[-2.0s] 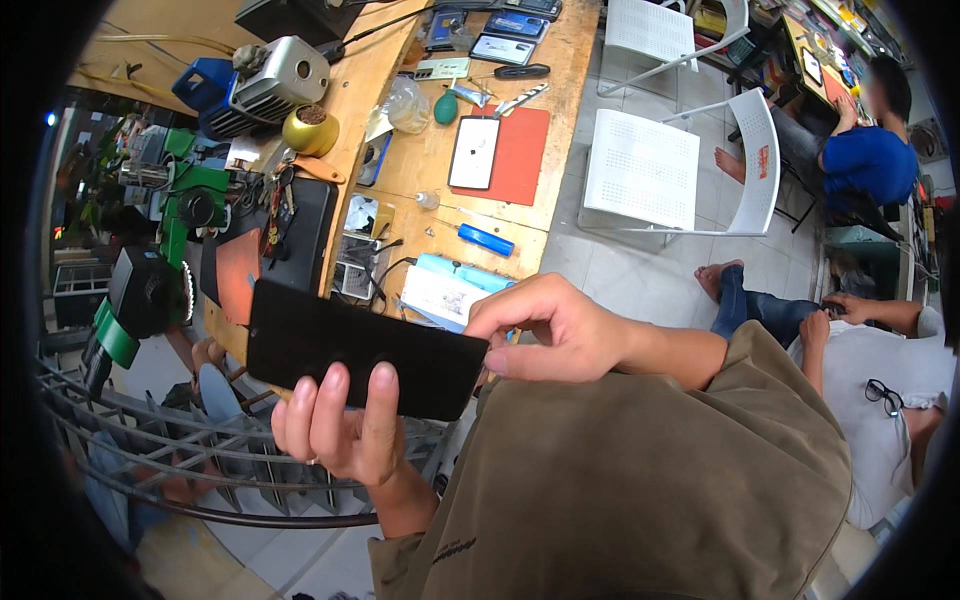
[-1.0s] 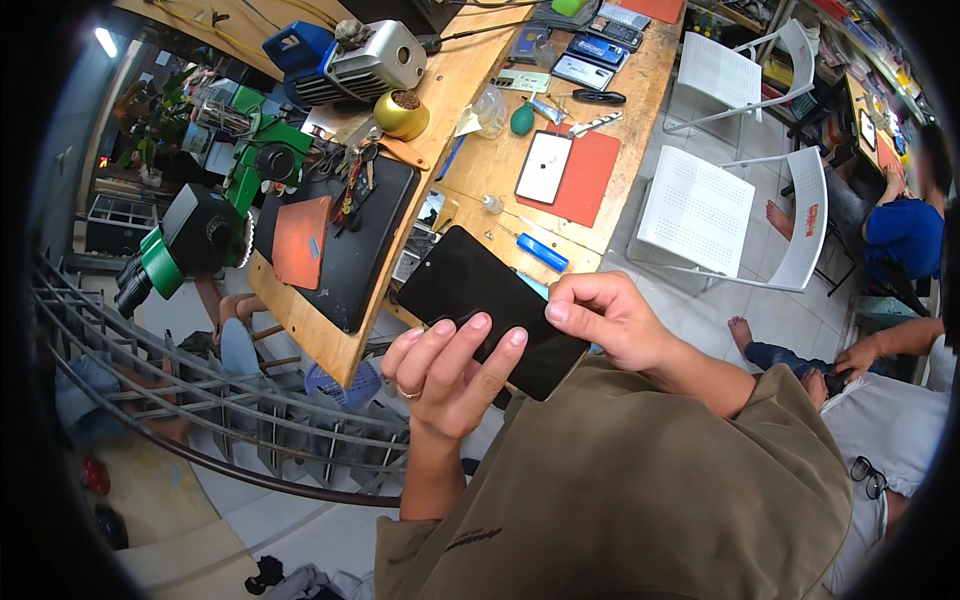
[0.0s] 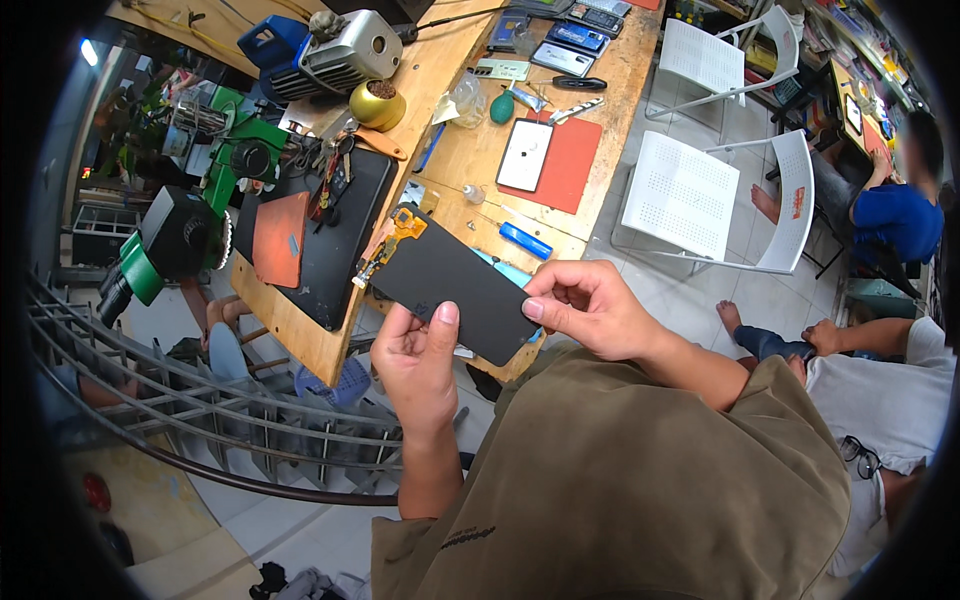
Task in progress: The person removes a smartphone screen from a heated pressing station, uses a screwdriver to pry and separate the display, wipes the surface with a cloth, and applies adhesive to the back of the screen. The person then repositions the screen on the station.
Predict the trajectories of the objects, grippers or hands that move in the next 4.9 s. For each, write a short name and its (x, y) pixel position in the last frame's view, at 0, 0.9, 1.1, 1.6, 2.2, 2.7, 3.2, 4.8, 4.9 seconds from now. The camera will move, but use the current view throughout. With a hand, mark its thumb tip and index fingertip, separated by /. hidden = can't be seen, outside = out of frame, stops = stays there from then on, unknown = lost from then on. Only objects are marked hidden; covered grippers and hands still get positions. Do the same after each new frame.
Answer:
black phone screen with orange flex cable: (454, 285) (499, 297) (484, 288) stops
small clear squeeze bottle with needle tip: (473, 193) (473, 193) (473, 193) (473, 193) (473, 193) (473, 193) (473, 193) (532, 255) (530, 256)
left hand: (444, 310)/(433, 274) (452, 320)/(450, 317) (477, 320)/(459, 314) (491, 316)/(479, 312) (490, 316)/(477, 310) (483, 319)/(473, 313) (489, 316)/(463, 311) (506, 334)/(498, 317) (496, 326)/(486, 305)
right hand: (527, 310)/(526, 313) (533, 305)/(533, 302) (518, 295)/(519, 290) (519, 292)/(520, 288) (521, 295)/(523, 288) (522, 295)/(526, 286) (554, 309)/(560, 290) (537, 272)/(525, 254) (534, 273)/(522, 255)

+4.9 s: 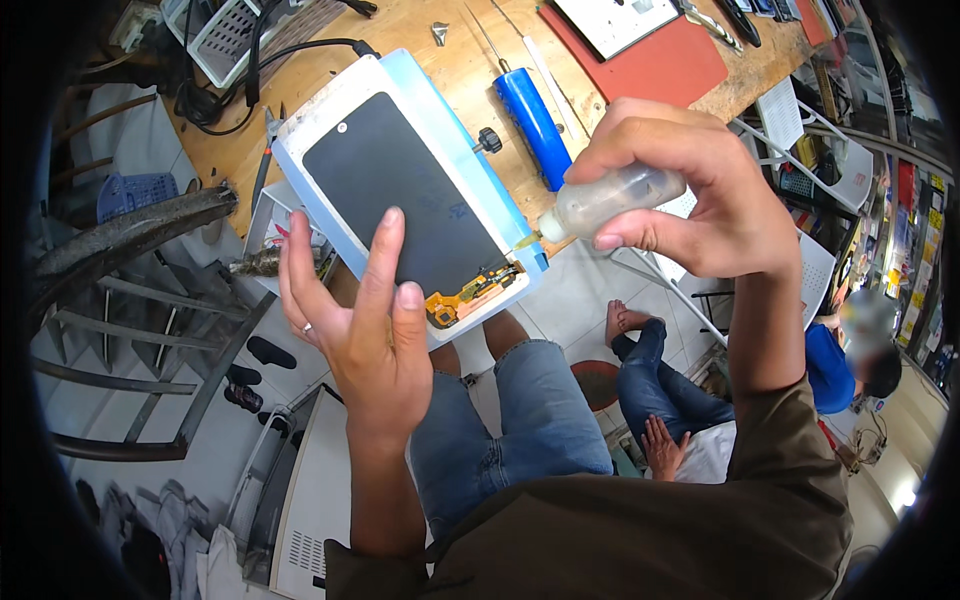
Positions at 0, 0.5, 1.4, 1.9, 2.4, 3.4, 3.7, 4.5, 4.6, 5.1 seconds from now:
small clear squeeze bottle with needle tip: (610, 199) (588, 207) (569, 214) (572, 216) (625, 179) outside outside hidden hidden hidden
thin metal pry blade: (552, 81) (552, 81) (552, 81) (552, 81) (552, 81) (552, 81) (543, 118) (508, 263) (513, 264) (528, 252)
left hand: (400, 289)/(395, 226) (416, 217)/(395, 136) unknown
right hand: (596, 247)/(587, 179) (578, 260)/(565, 188) (557, 261)/(542, 193) (561, 268)/(545, 195) (610, 223)/(597, 159) outside (544, 83)/(556, 87) (575, 268)/(528, 250) (573, 274)/(520, 254) (555, 266)/(506, 251)

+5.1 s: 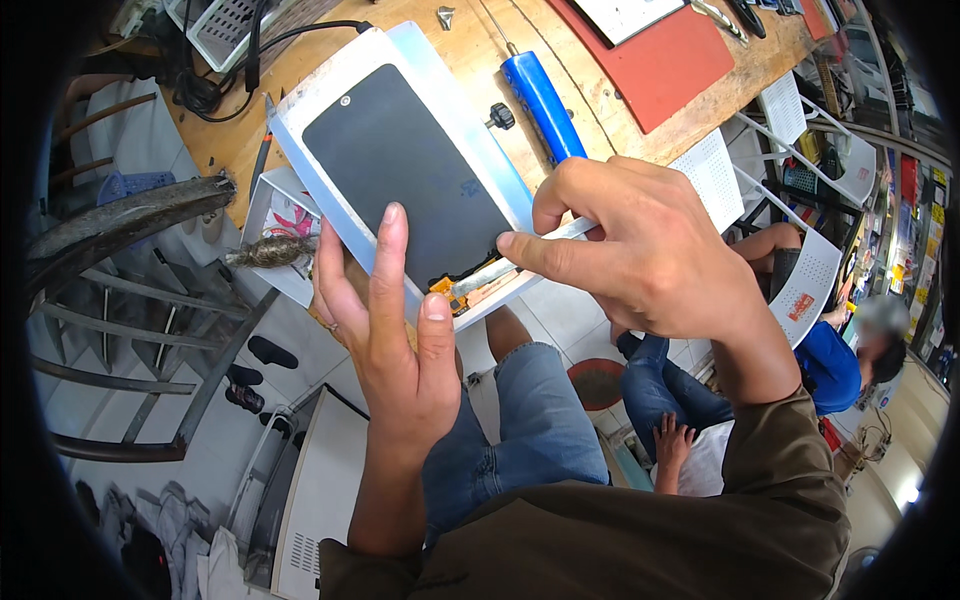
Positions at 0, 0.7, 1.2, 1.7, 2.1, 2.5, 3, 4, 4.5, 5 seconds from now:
thin metal pry blade: (543, 244) (545, 242) (548, 245) (554, 252) (554, 248) (551, 245) (510, 260) (500, 258) stops
left hand: (426, 298)/(396, 214) (426, 302)/(398, 216) (439, 299)/(393, 217) (472, 289)/(401, 210) (482, 288)/(404, 212) (468, 287)/(398, 211) (469, 286)/(399, 212) (466, 286)/(399, 212) (462, 284)/(399, 210) (491, 284)/(409, 213)
right hand: (570, 261)/(520, 244) (559, 263)/(517, 246) (575, 268)/(526, 251) (591, 281)/(538, 265) (588, 284)/(537, 264) (584, 281)/(538, 261) (574, 271)/(546, 258) (585, 248)/(545, 249) (582, 243)/(533, 244) (592, 244)/(538, 243)

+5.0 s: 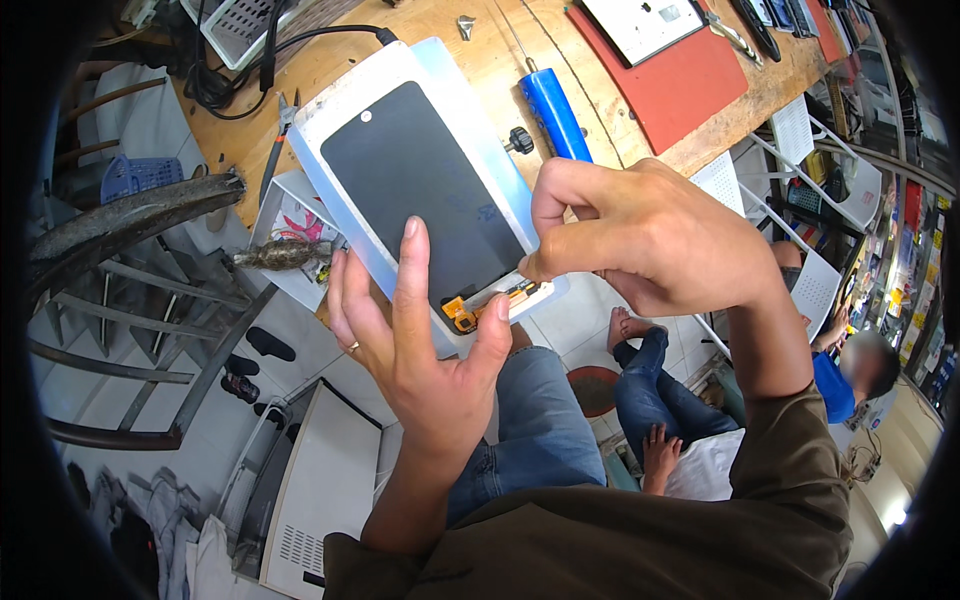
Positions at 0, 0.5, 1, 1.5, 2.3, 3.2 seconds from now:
left hand: (499, 299)/(423, 227) (480, 303)/(415, 227) (486, 300)/(417, 229) stops

